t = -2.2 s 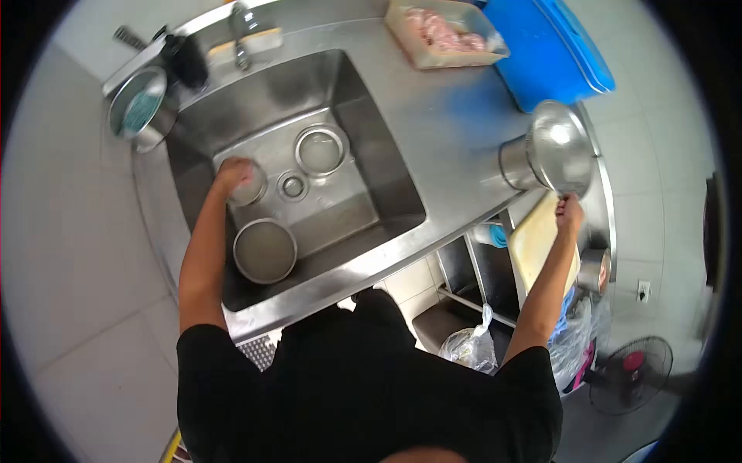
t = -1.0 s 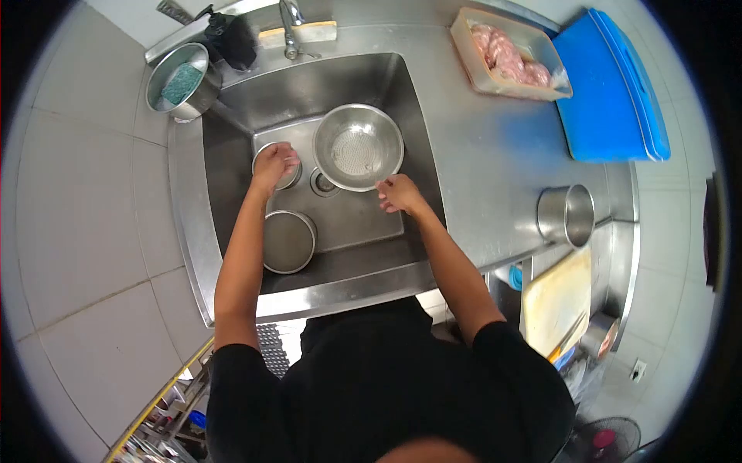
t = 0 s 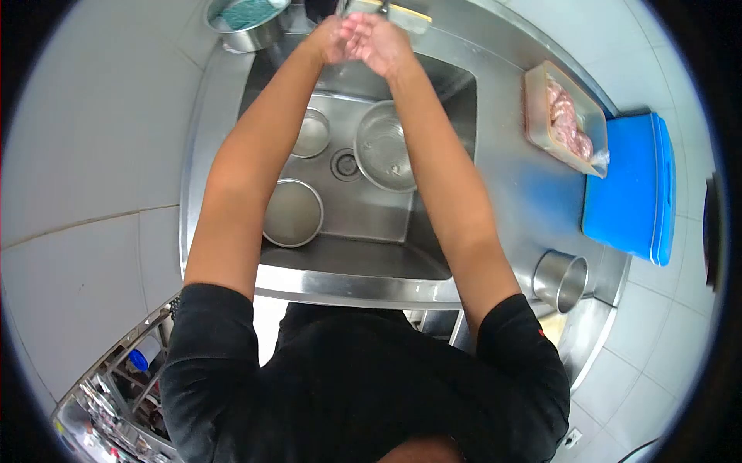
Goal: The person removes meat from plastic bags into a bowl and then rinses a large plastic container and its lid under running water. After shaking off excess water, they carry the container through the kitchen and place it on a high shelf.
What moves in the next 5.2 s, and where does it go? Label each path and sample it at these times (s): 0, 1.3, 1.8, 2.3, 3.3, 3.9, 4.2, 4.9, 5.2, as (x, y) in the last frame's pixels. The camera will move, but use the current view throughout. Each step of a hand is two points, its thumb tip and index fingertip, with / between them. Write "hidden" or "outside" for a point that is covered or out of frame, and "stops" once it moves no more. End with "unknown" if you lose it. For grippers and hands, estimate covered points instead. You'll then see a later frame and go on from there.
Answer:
clear plastic meat bag: (565, 122) (565, 122) (564, 117) (562, 113) (564, 113) (589, 124) (605, 118) (438, 169) (438, 169)
left hand: (355, 18)/(366, 23) (399, 69)/(401, 41) (365, 167)/(362, 165) (348, 160)/(349, 162) (372, 163)/(369, 161) (343, 167)/(333, 169) (349, 157)/(343, 168) (438, 168)/(439, 141) (427, 157)/(430, 137)
right hand: (361, 13)/(346, 18) (514, 68)/(517, 67) (554, 125)/(573, 126) (550, 122)/(563, 128) (567, 123)/(577, 127) (603, 128)/(598, 130) (618, 114)/(614, 114) (425, 135)/(423, 134) (425, 140)/(423, 142)

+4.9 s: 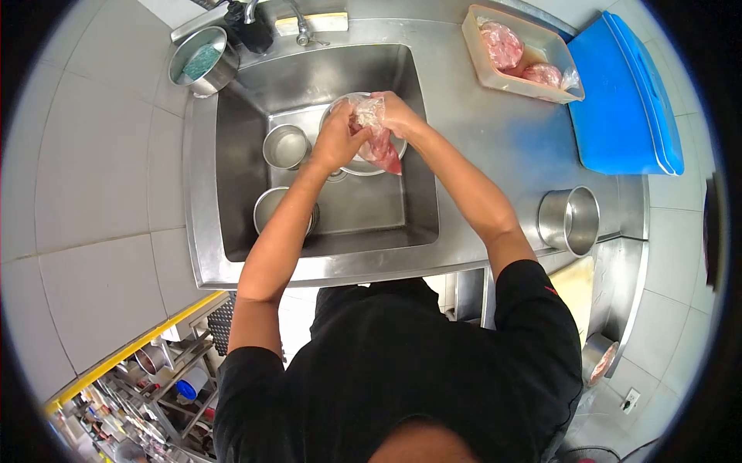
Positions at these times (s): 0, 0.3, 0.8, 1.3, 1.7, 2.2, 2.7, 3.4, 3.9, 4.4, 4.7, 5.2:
clear plastic meat bag: (374, 134) (381, 136) (377, 145) (363, 129) (342, 124) (335, 147) (343, 135) (341, 152) (364, 152) (374, 141) (372, 141) (362, 135)
left hand: (370, 132)/(364, 110) (365, 129)/(363, 111) (355, 128)/(354, 122) (347, 120)/(353, 123) (342, 123)/(348, 125) (339, 140)/(338, 135) (344, 130)/(341, 124) (333, 145)/(336, 138) (358, 137)/(363, 129) (368, 128)/(369, 128) (365, 123)/(369, 124) (332, 145)/(318, 144)
right hand: (356, 110)/(356, 110) (359, 115)/(360, 117) (348, 123)/(360, 121) (357, 120)/(351, 116) (342, 131)/(342, 120) (350, 131)/(351, 118) (361, 116)/(355, 114) (366, 127)/(362, 123) (369, 155)/(353, 166) (385, 166)/(381, 166) (384, 165)/(382, 169) (378, 136)/(376, 139)

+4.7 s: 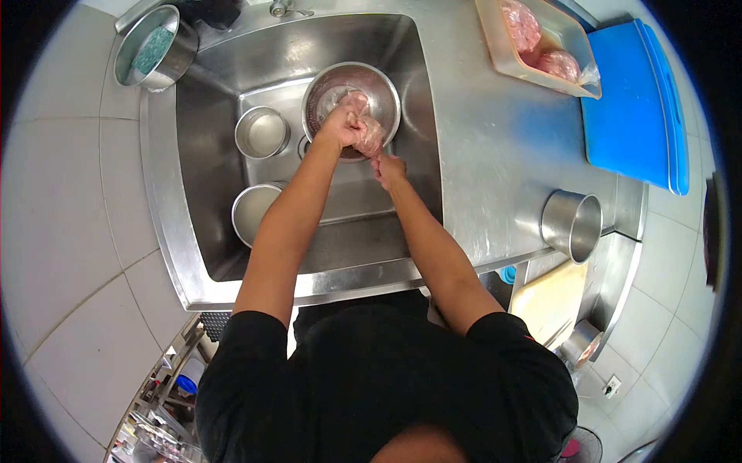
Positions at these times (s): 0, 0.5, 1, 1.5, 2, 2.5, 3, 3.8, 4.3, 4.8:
clear plastic meat bag: (364, 127) (355, 127) (339, 123) (338, 119) (349, 102) (356, 103) (348, 145) (473, 312) (464, 386) (456, 393)
left hand: (356, 106)/(359, 106) (317, 133)/(300, 131) (330, 152)/(333, 155) (331, 148)/(326, 159) (327, 141)/(308, 120) (341, 114)/(338, 101) (328, 143)/(326, 133) (422, 287)/(441, 278) (461, 365)/(475, 360) (455, 338)/(474, 320)
right hand: (377, 153)/(375, 157) (375, 126)/(372, 131) (363, 98)/(359, 102) (371, 83)/(364, 84) (394, 73)/(389, 71) (409, 63)/(400, 64) (383, 127)/(365, 129) (459, 312)/(480, 281) (465, 385)/(467, 381) (455, 329)/(466, 321)

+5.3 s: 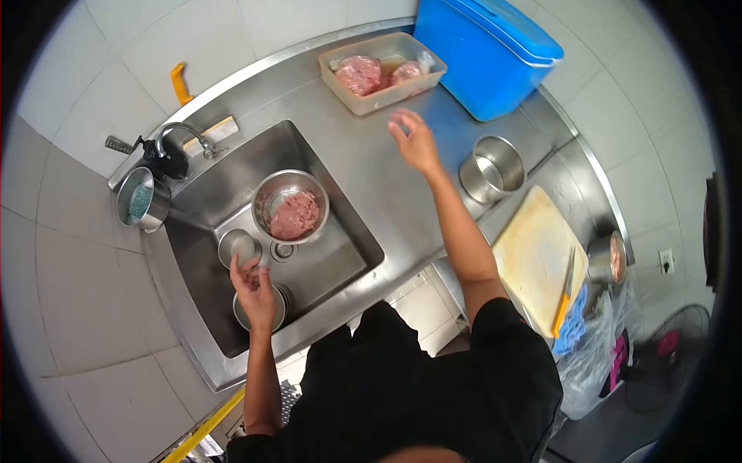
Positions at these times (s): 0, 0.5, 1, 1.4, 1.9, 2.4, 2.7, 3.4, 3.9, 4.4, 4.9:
large clear plastic meat bag: (358, 74) (358, 74) (358, 74) (348, 112) (361, 93) (273, 177) (268, 231) (286, 216) (281, 211) (283, 222) (283, 222)
translucent plastic container: (381, 73) (382, 74) (376, 94) (371, 105) stops
left hand: (263, 271)/(236, 256) (284, 257)/(275, 250) (300, 238)/(296, 232) (279, 267)/(274, 260) (262, 302)/(262, 291) (256, 215)/(232, 199) (255, 249)/(246, 247) (274, 223)/(273, 217) (265, 203)/(266, 200) (267, 211)/(274, 205) (278, 220)/(273, 225)
right hand: (390, 128)/(393, 115) (358, 104)/(363, 104) (357, 139)/(364, 139) (342, 125)/(346, 107) (356, 67)/(352, 69) (252, 158)/(246, 164) (244, 219)/(238, 226) (267, 213)/(265, 212) (279, 203)/(271, 193) (276, 209)/(280, 201) (283, 219)/(283, 213)

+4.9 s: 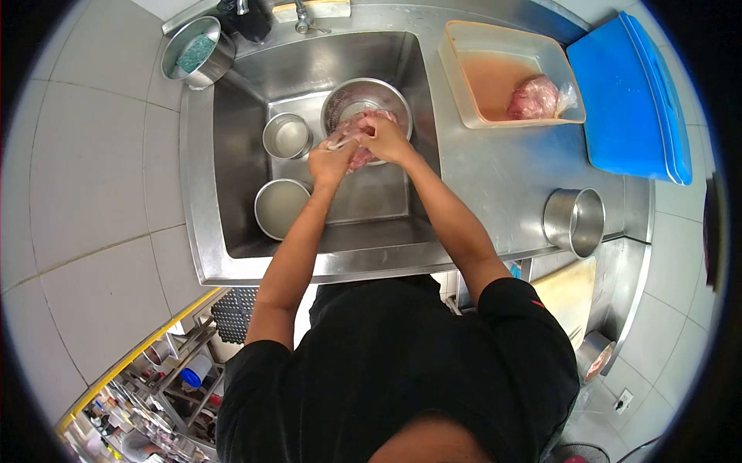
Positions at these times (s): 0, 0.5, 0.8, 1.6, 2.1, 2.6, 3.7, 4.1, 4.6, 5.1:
large clear plastic meat bag: (357, 141) (355, 137) (354, 140) (350, 144) (351, 147) (375, 135) (360, 114) (352, 121) (336, 116) (329, 125)
left hand: (355, 140)/(345, 140) (350, 131)/(336, 139) (346, 136)/(331, 143) (336, 157)/(336, 155) (341, 151)/(340, 143) (373, 109)/(370, 107) (350, 107)/(349, 115) (326, 114)/(337, 122) (307, 116)/(317, 122) (304, 115)/(317, 113)
right hand: (361, 141)/(363, 133) (366, 125)/(367, 115) (353, 126)/(357, 120) (373, 108)/(368, 99) (363, 116)/(356, 117) (391, 145)/(381, 151) (377, 96)/(384, 99) (387, 126)/(390, 126) (379, 93)/(375, 100) (374, 106)/(353, 111)

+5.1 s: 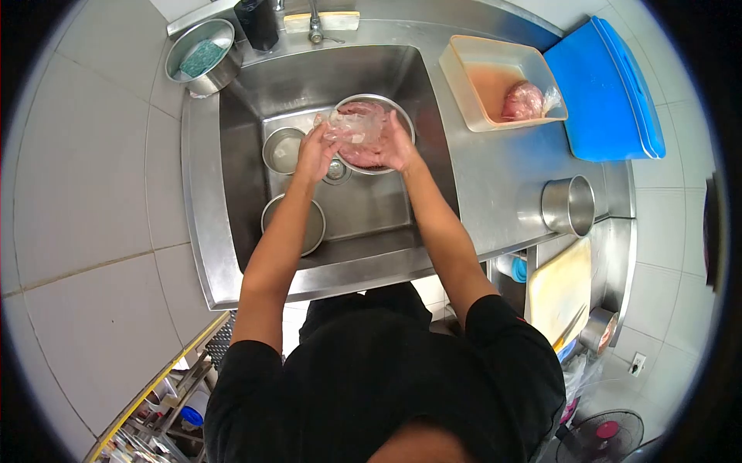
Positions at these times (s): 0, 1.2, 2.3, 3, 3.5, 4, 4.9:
large clear plastic meat bag: (352, 130) (472, 392) hidden hidden hidden hidden hidden
knotted clear plastic meat bag: (524, 102) (524, 102) (524, 101) (553, 96) (471, 85) (391, 135) (358, 152)
left hand: (325, 121)/(335, 119) (480, 316)/(480, 312) (305, 213)/(309, 208) (385, 178)/(377, 158) (463, 81)/(469, 50) (388, 122)/(372, 118) (364, 145)/(372, 148)
right hand: (392, 113)/(369, 119) (475, 394)/(481, 406) (539, 97)/(546, 100) (579, 56)/(569, 57) (532, 4)/(515, 14) (369, 72)/(368, 90) (371, 148)/(372, 142)

